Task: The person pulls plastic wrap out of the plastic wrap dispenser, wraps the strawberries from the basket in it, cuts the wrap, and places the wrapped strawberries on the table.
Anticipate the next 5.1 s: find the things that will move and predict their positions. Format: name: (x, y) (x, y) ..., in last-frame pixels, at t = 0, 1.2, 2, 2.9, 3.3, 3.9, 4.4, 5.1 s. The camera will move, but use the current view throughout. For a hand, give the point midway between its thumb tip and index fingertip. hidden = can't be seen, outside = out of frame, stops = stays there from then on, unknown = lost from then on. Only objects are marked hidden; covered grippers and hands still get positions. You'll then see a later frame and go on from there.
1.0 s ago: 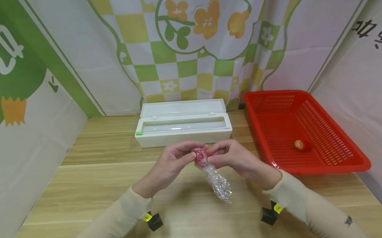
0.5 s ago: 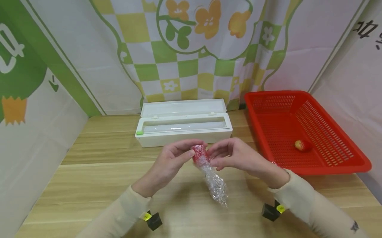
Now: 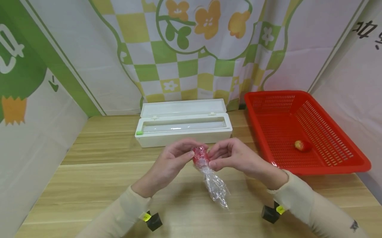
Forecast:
strawberry wrapped in plastic film: (201, 157) (198, 157) (191, 149) (194, 156) (198, 160) (201, 162) stops
left hand: (195, 149) (195, 153) (189, 146) (195, 155) (199, 159) stops
right hand: (203, 161) (200, 162) (194, 171) (201, 169) (199, 171) (203, 163) (203, 160) (203, 157)

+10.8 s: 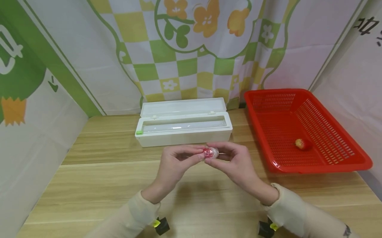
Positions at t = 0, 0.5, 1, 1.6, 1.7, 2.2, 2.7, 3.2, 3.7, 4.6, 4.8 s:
strawberry wrapped in plastic film: (209, 153) (207, 155) (204, 158) (202, 159) (203, 160) (204, 159) (203, 156) (202, 157) (201, 159) (201, 157) (201, 156)
right hand: (201, 152) (200, 153) (200, 152) (198, 157) (196, 159) (198, 159) (199, 157) (201, 156) stops

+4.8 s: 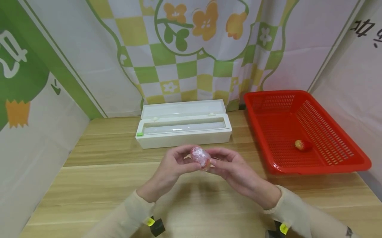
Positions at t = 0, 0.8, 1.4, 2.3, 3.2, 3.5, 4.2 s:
strawberry wrapped in plastic film: (201, 157) (184, 152) (142, 137) (111, 142) (113, 153) stops
left hand: (198, 156) (182, 152) (140, 138) (110, 137) (112, 149) (113, 148) (108, 142)
right hand: (201, 156) (202, 157) (217, 136) (219, 129) (218, 134) stops

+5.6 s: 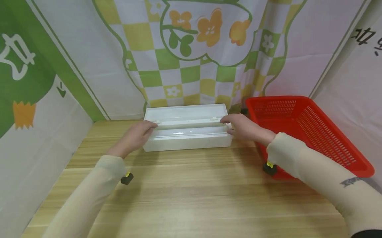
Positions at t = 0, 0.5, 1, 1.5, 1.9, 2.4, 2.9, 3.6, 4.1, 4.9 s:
clear plastic wrap sheet: (187, 132) (187, 132) (188, 131) (188, 130) (188, 129) (188, 129) (187, 127) (185, 120) (185, 114) (184, 95)
left hand: (151, 128) (153, 129) (153, 129) (153, 131) (154, 131) (151, 128) (149, 125) (144, 115) (140, 101) (132, 66)
right hand: (219, 126) (215, 128) (214, 127) (213, 123) (213, 121) (214, 120) (214, 118) (215, 109) (217, 95) (222, 63)

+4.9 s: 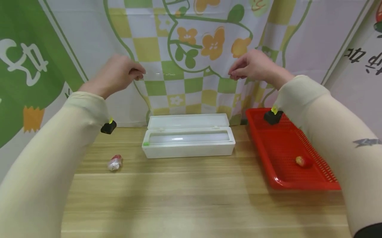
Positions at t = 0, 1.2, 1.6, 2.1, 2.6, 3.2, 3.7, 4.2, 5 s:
clear plastic wrap sheet: (188, 104) (188, 93) (189, 97) (189, 116) (189, 146) (191, 172) (190, 186) (190, 183) (191, 188)
left hand: (140, 76) (128, 51) (122, 67) unknown
right hand: (224, 76) (235, 51) (241, 61) (254, 93) (261, 147) (253, 202) (242, 223) (235, 216) (232, 221)

